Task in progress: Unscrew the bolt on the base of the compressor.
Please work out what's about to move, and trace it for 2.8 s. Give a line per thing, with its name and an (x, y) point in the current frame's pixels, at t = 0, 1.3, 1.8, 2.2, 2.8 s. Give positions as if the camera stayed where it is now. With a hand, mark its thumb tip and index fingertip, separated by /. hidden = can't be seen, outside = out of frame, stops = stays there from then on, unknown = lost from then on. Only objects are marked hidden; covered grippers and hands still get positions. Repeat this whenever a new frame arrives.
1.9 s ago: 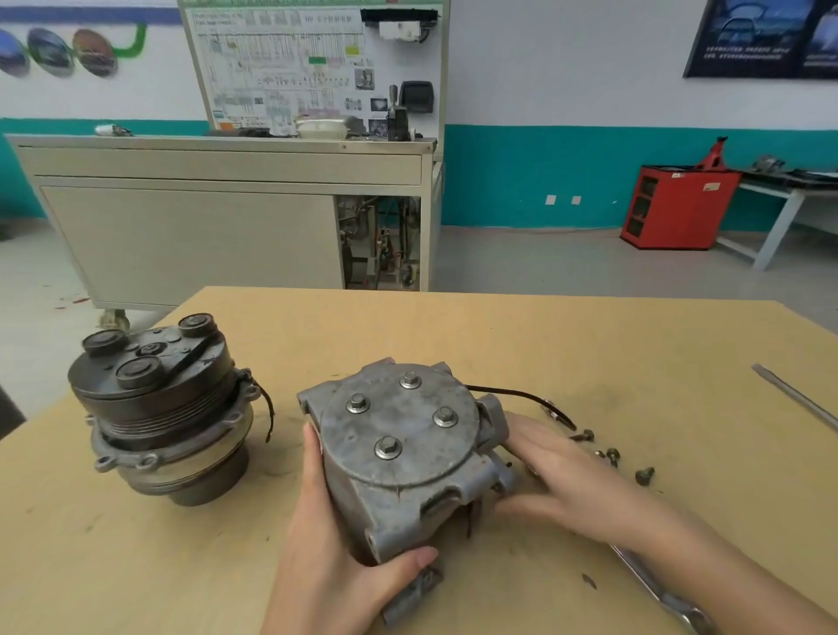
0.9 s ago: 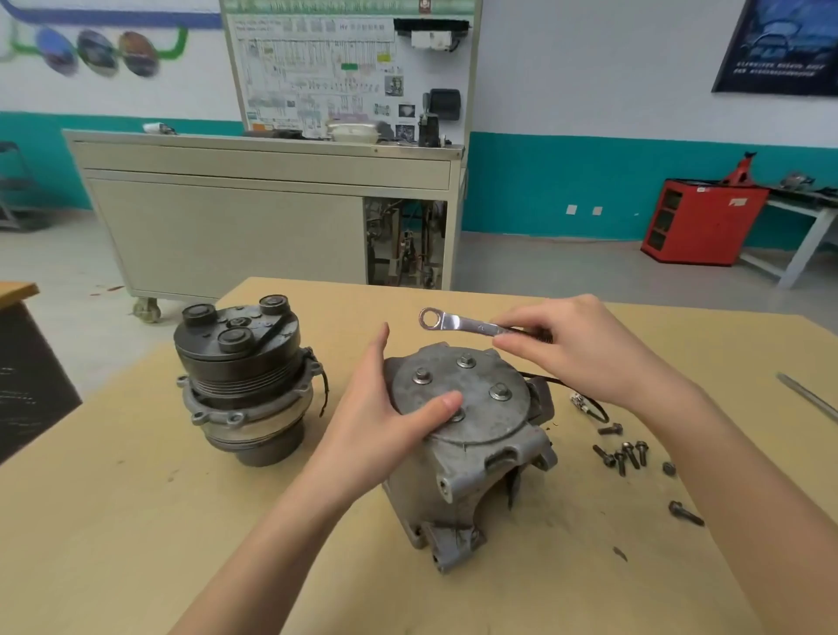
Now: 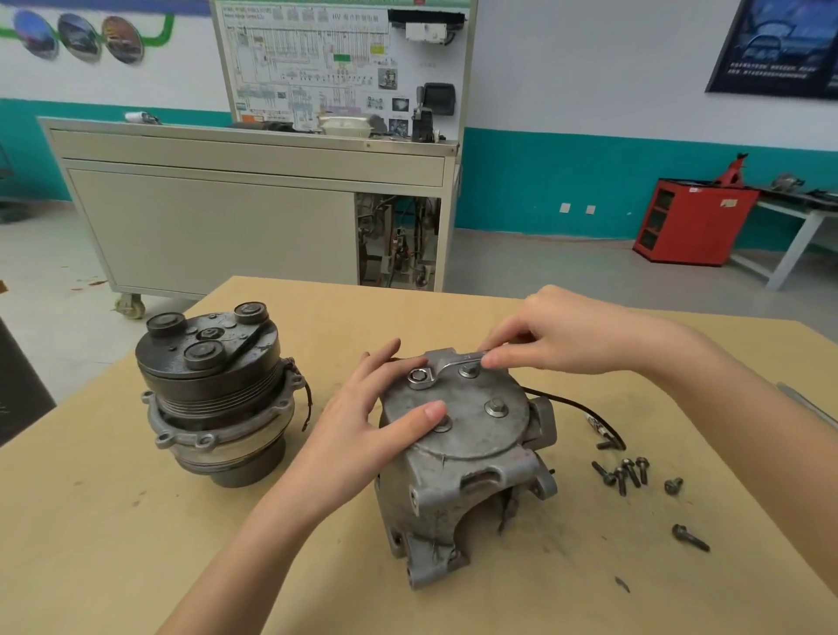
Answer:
silver box-end wrench: (482, 356) (543, 283) (514, 302) (506, 309) (491, 315)
left hand: (445, 412)/(438, 354) (504, 294)/(510, 328) (495, 318)/(495, 337) (470, 273)/(516, 250) (520, 277)/(511, 264)
right hand: (476, 356)/(468, 363) (536, 265)/(531, 248) (515, 276)/(507, 298) (503, 285)/(501, 305) (482, 293)/(485, 311)

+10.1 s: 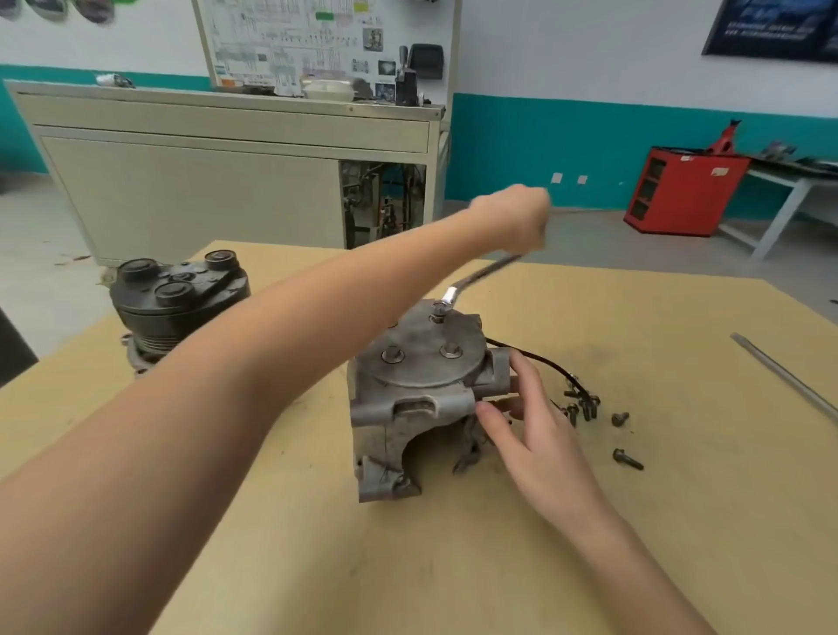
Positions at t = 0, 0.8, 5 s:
gray compressor housing: (419, 389) (387, 337) (420, 386)
silver box-end wrench: (491, 268) hidden (367, 270)
left hand: (536, 225)/(529, 229) (595, 401)/(541, 383) (321, 239)/(309, 252)
right hand: (473, 403)/(492, 344) (469, 411)/(475, 372) (486, 419)/(517, 344)

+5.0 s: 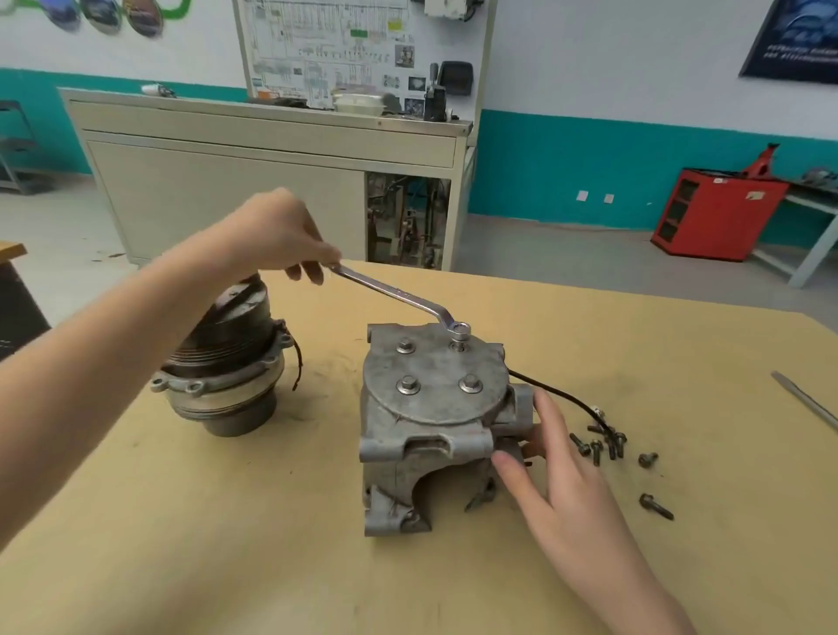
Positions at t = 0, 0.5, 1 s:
silver box-end wrench: (386, 289) (420, 283) (450, 277)

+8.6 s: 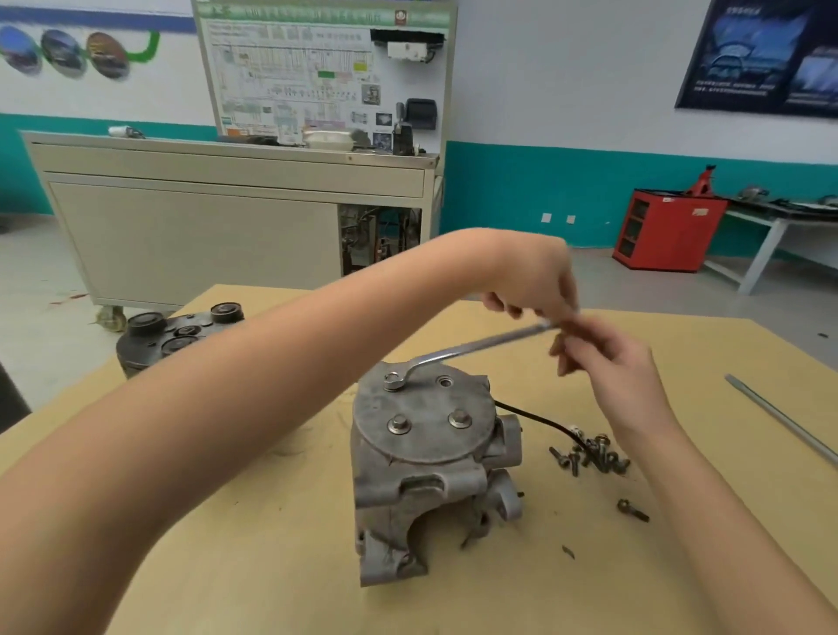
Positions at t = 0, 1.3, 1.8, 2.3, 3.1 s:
gray compressor housing: (426, 465) (454, 424) (452, 425) (447, 430) (494, 442)
silver box-end wrench: (482, 344) (377, 306) (339, 348) (519, 343) (397, 331)
hex bolt with washer: (394, 381) (429, 352) (428, 357) (448, 360) (472, 364)
left hand: (567, 309)/(563, 319) (356, 264)/(338, 266) (271, 346)/(244, 342) (627, 326)/(614, 323) (354, 305)/(325, 311)
right hand: (564, 341)/(543, 325) (470, 445)/(474, 377) (472, 445)/(473, 378) (465, 446)/(473, 376) (510, 472)/(526, 397)

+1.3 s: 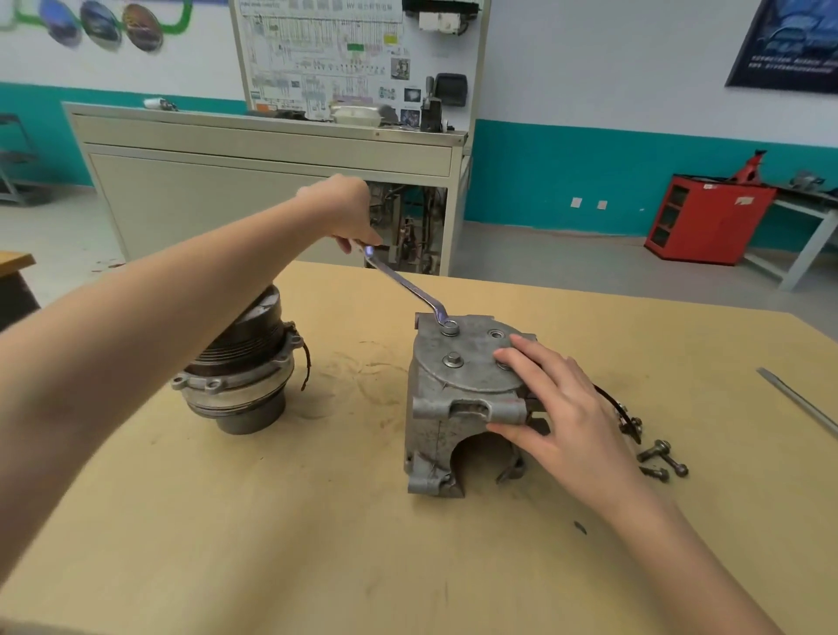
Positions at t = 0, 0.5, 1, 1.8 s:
gray compressor housing: (471, 397) (469, 398) (464, 402) (510, 416)
silver box-end wrench: (399, 279) (362, 314) (541, 318) (419, 304)
hex bolt with washer: (449, 327) (449, 327) (469, 333) (492, 340)
left hand: (381, 236)/(362, 237) (298, 308)/(272, 302) (656, 304)/(642, 301) (378, 275)/(349, 281)
right hand: (487, 415)/(494, 351) (489, 415)/(493, 351) (482, 416)/(493, 350) (525, 444)/(545, 372)

